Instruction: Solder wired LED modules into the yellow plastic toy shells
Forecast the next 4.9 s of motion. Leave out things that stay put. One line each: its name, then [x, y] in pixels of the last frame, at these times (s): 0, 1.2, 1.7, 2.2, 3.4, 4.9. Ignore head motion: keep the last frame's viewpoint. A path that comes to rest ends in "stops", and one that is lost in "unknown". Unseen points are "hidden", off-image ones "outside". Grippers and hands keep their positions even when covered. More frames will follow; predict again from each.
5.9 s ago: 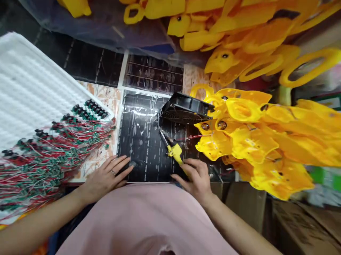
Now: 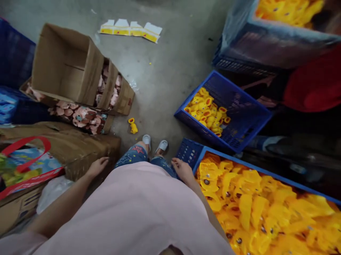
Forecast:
small yellow plastic toy with ring handle: [133, 126] hidden hidden [192, 108] hidden hidden

